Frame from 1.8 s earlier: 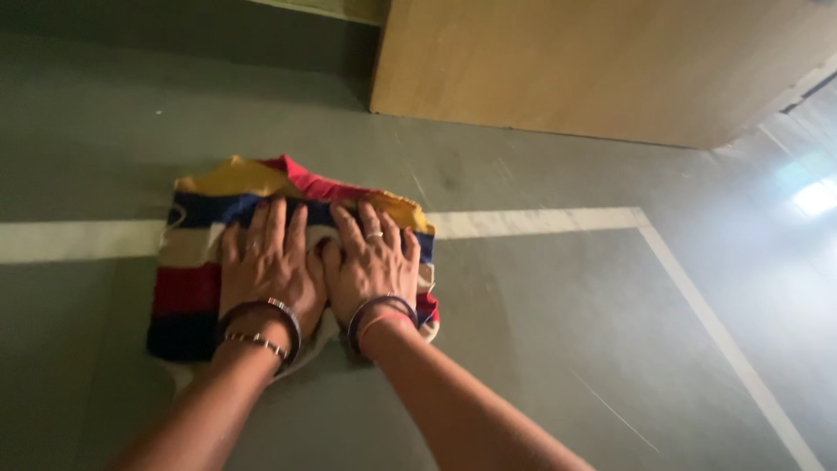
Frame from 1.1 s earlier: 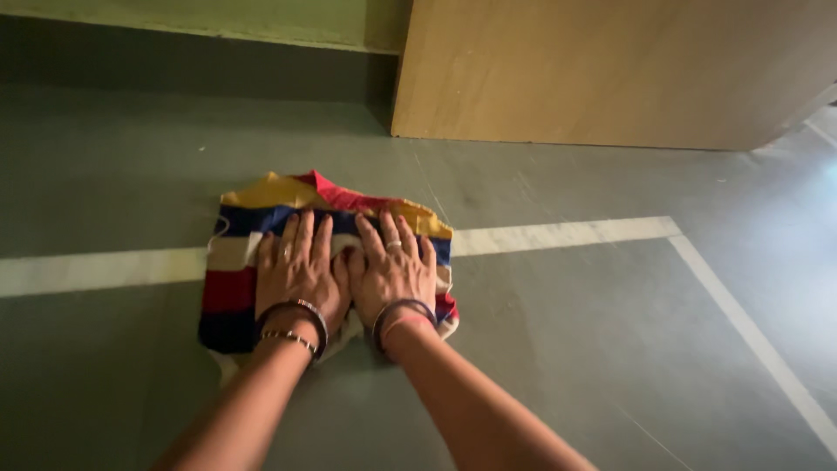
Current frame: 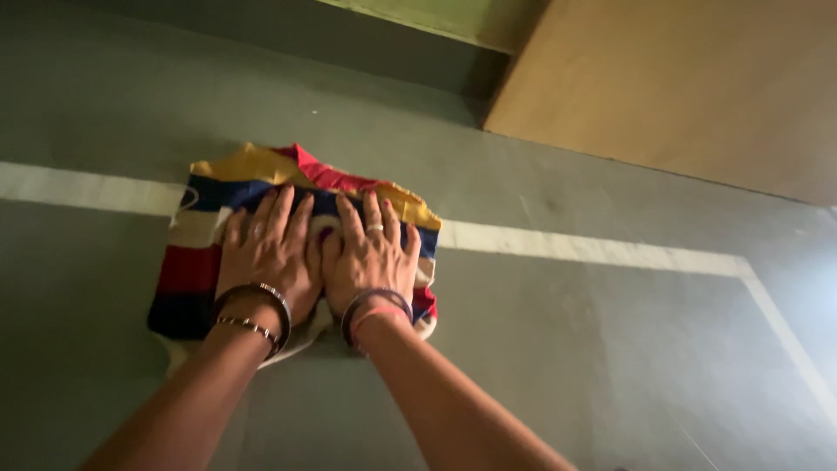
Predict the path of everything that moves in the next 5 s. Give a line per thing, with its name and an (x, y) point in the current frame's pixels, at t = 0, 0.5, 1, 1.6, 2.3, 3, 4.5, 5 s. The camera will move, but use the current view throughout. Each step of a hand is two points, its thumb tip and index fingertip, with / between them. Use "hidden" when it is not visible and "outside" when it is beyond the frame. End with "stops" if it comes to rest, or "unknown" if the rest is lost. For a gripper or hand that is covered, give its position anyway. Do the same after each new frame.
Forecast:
multicolored striped cloth: (296, 255) (275, 211) (215, 291) (206, 309) (168, 195) (391, 288) (457, 291) (467, 295)
left hand: (318, 242)/(303, 195) (297, 196)/(279, 160) (241, 276)/(223, 227) (235, 297)/(212, 247) (188, 172)/(165, 135) (408, 277)/(386, 230) (471, 293)/(458, 240) (468, 294)/(469, 247)
right hand: (329, 236)/(344, 193) (307, 190)/(321, 158) (248, 273)/(268, 227) (241, 287)/(252, 243) (202, 158)/(210, 127) (424, 280)/(436, 228) (492, 298)/(501, 258) (501, 305)/(505, 255)

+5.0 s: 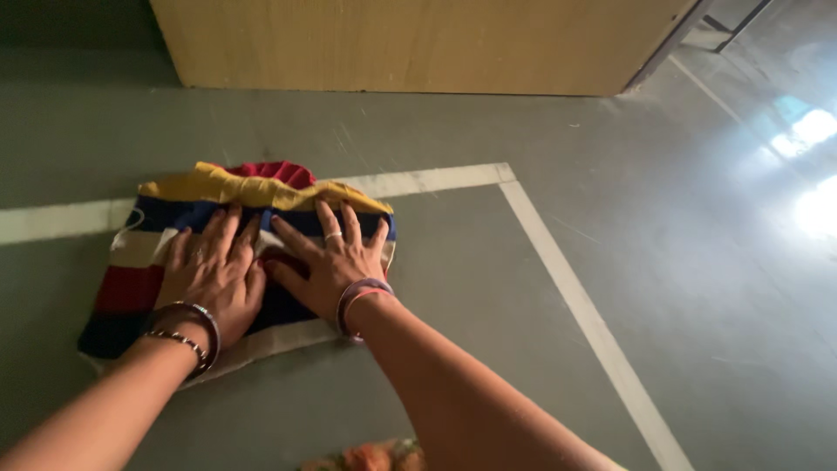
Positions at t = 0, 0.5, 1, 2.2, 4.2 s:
multicolored striped cloth: (245, 268) (238, 197) (254, 226) (259, 244) (208, 268)
left hand: (258, 268)/(251, 218) (263, 192)/(250, 160) (274, 232)/(266, 184) (286, 244)/(274, 197) (279, 185)/(262, 169)
right hand: (269, 270)/(277, 218) (274, 189)/(285, 148) (286, 223)/(293, 184) (296, 243)/(301, 202) (359, 137)/(316, 119)

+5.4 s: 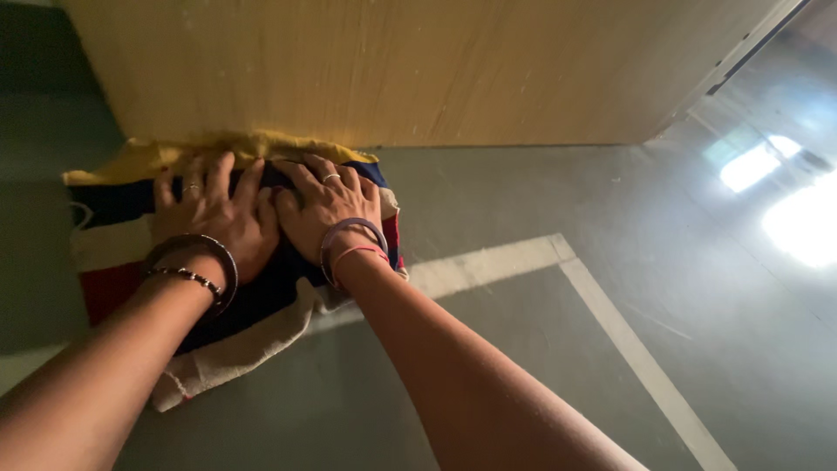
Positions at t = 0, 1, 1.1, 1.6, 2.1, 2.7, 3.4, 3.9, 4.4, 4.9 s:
multicolored striped cloth: (233, 255) (270, 275) (275, 271) (262, 256) (270, 212) (184, 211) (245, 250) (258, 226) (270, 233) (287, 225)
left hand: (268, 199)/(255, 157) (292, 258)/(280, 199) (297, 259)/(281, 205) (297, 235)/(286, 182) (295, 171)/(311, 135) (202, 177)/(198, 129) (267, 220)/(238, 166) (283, 200)/(278, 145) (303, 198)/(291, 144) (308, 202)/(301, 150)
right hand: (280, 195)/(284, 160) (307, 251)/(302, 207) (311, 248)/(303, 203) (309, 228)/(309, 180) (308, 158)/(340, 127) (224, 167)/(242, 129) (274, 219)/(278, 174) (290, 202)/(301, 158) (321, 196)/(327, 152) (325, 205)/(344, 159)

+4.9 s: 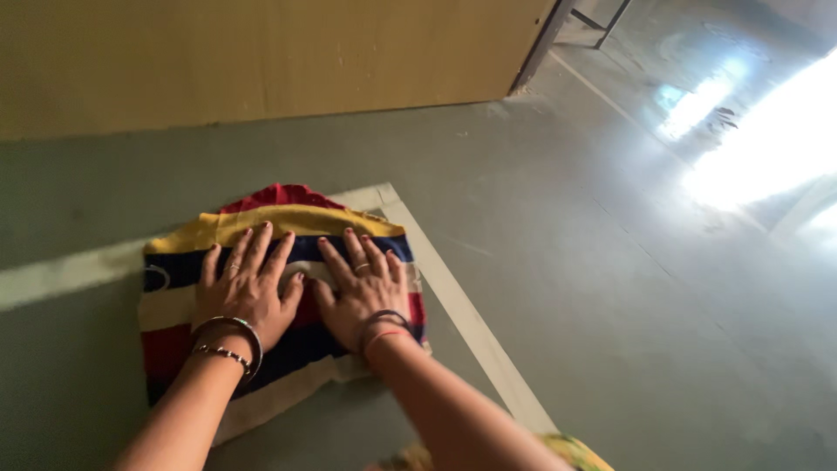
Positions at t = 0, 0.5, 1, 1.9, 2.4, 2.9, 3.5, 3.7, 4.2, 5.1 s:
multicolored striped cloth: (281, 304) (286, 322) (263, 278) (273, 318) (262, 289) (200, 237) (249, 221) (247, 235) (271, 238) (220, 125)
left hand: (297, 278)/(286, 231) (294, 304)/(284, 253) (280, 244)/(260, 201) (277, 284)/(255, 237) (270, 274)/(248, 225) (235, 213)/(196, 172) (264, 203)/(235, 161) (263, 214)/(237, 169) (272, 232)/(236, 197) (238, 84)/(201, 56)
right hand: (315, 283)/(326, 237) (310, 302)/(316, 257) (292, 241)/(291, 203) (290, 280)/(294, 237) (287, 268)/(285, 225) (251, 193)/(235, 154) (297, 175)/(297, 136) (292, 184)/(304, 145) (299, 216)/(311, 171) (254, 82)/(250, 51)

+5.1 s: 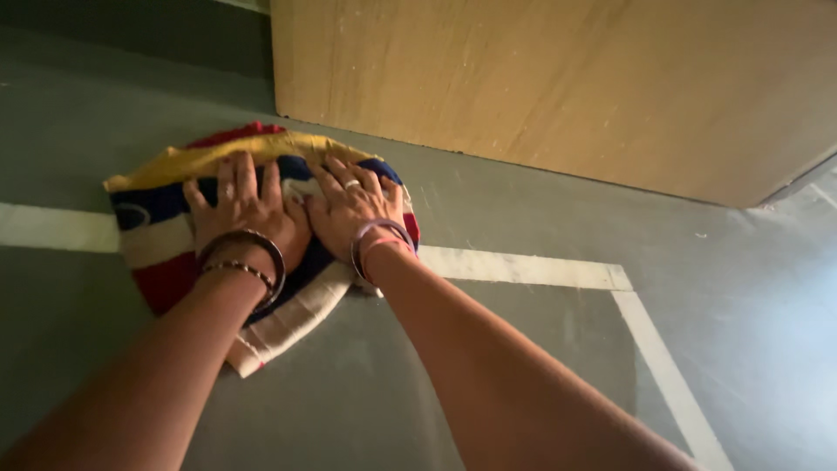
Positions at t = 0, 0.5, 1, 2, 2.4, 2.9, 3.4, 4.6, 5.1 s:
multicolored striped cloth: (264, 233) (257, 303) (266, 329) (274, 257) (283, 226) (324, 233) (282, 264) (312, 197) (321, 202)
left hand: (292, 195)/(268, 157) (281, 269)/(260, 224) (291, 310)/(275, 258) (308, 225)/(287, 182) (317, 199)/(300, 155) (336, 216)/(325, 167) (299, 258)/(287, 212) (343, 172)/(327, 129) (351, 175)/(333, 134)
right hand: (306, 199)/(315, 160) (298, 270)/(311, 226) (311, 315)/(333, 264) (322, 223)/(333, 183) (344, 195)/(358, 156) (366, 211)/(393, 173) (306, 267)/(355, 218) (370, 155)/(379, 126) (379, 167)/(383, 134)

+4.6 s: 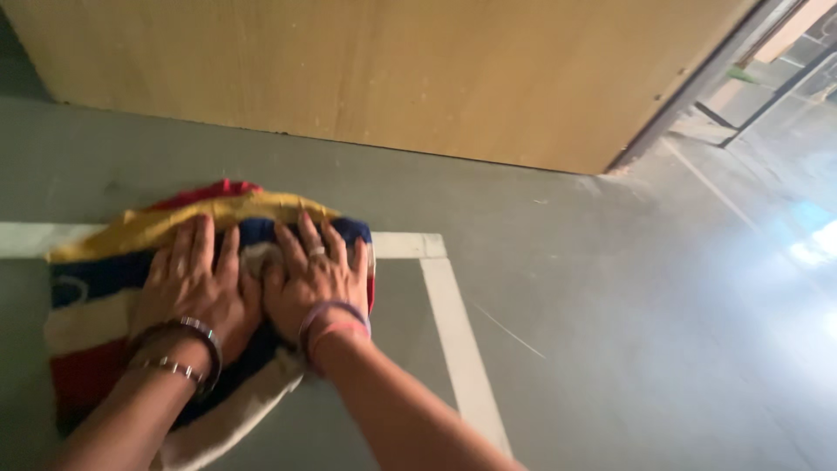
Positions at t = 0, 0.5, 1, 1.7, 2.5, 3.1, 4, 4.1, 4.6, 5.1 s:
multicolored striped cloth: (209, 314) (221, 316) (257, 359) (261, 323) (278, 331) (270, 323) (240, 272) (240, 271) (247, 268) (243, 264)
left hand: (248, 273)/(228, 224) (258, 274)/(236, 228) (286, 335)/(263, 283) (305, 288)/(288, 238) (311, 308)/(299, 254) (301, 303)/(291, 248) (280, 225)/(258, 188) (280, 228)/(259, 188) (282, 245)/(265, 197) (279, 244)/(261, 195)
right hand: (271, 265)/(283, 223) (283, 275)/(289, 232) (313, 338)/(323, 280) (317, 284)/(325, 244) (326, 313)/(347, 268) (319, 297)/(339, 251) (300, 222)/(308, 191) (297, 226)/(308, 192) (301, 240)/(315, 200) (298, 236)/(305, 192)

